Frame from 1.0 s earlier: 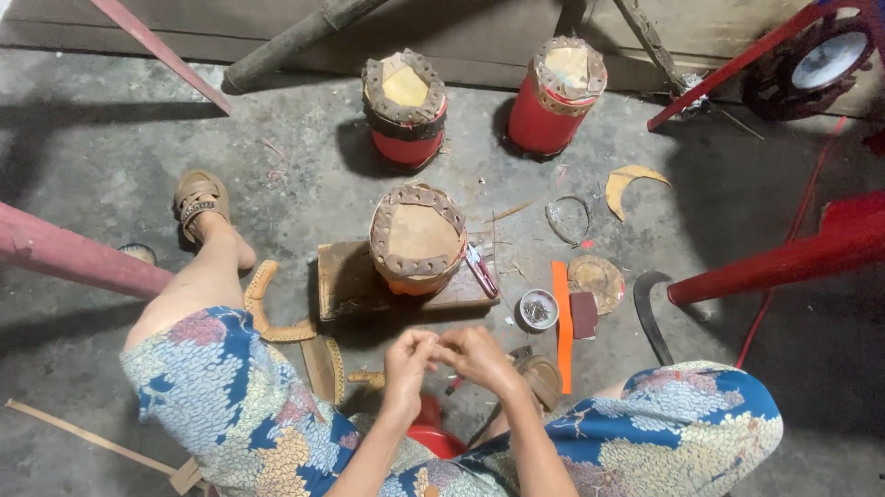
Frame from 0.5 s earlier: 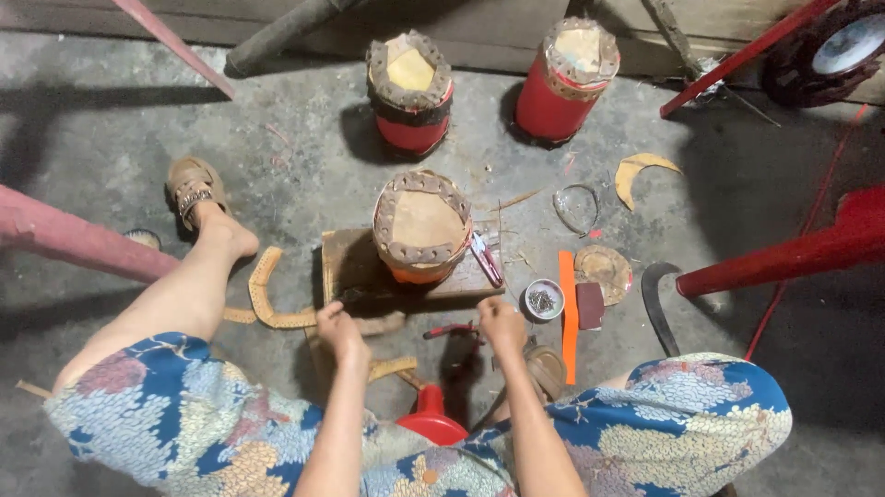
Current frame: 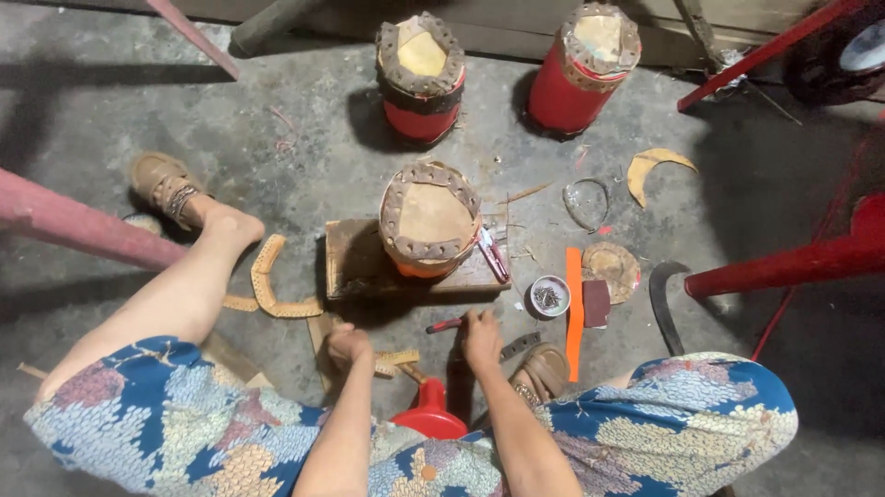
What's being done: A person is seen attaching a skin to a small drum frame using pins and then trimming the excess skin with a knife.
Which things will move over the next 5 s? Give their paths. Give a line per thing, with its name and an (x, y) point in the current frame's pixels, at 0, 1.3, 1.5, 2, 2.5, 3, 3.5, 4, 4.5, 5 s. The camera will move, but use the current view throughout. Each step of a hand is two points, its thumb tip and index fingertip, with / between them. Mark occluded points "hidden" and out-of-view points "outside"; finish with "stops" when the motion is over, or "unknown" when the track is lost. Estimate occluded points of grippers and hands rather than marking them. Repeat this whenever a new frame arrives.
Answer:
curved tan perforated hide strip: (396, 360) (361, 361) (372, 343) (375, 337) (303, 321) (140, 423) (355, 249) (334, 234) (282, 214) (311, 226)
left hand: (353, 331)/(356, 329) (338, 334)/(344, 340) (344, 324)/(344, 317) (396, 343)/(379, 334) (355, 306)/(352, 300) (420, 321)/(415, 297) (446, 312)/(455, 308) (417, 273)/(428, 267) (438, 267)/(449, 263) (464, 274)/(471, 272)
right hand: (469, 339)/(469, 319) (392, 373)/(396, 341) (405, 357)/(405, 351) (408, 354)/(408, 350) (403, 343)/(408, 338) (421, 299)/(419, 290) (479, 272)/(468, 276) (483, 243)/(477, 242) (488, 253)/(483, 253) (498, 259)/(491, 267)

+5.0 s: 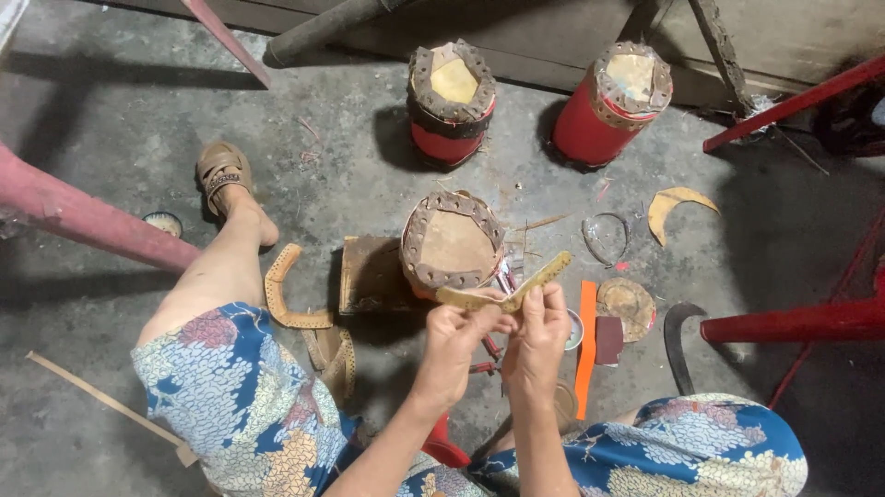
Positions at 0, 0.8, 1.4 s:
curved tan perforated hide strip: (506, 301) (492, 308) (486, 312)
left hand: (505, 303)/(511, 301) (499, 310)/(499, 312) (495, 312)/(492, 327)
right hand: (535, 288)/(527, 296) (502, 303)/(495, 312) (496, 312)/(492, 313)

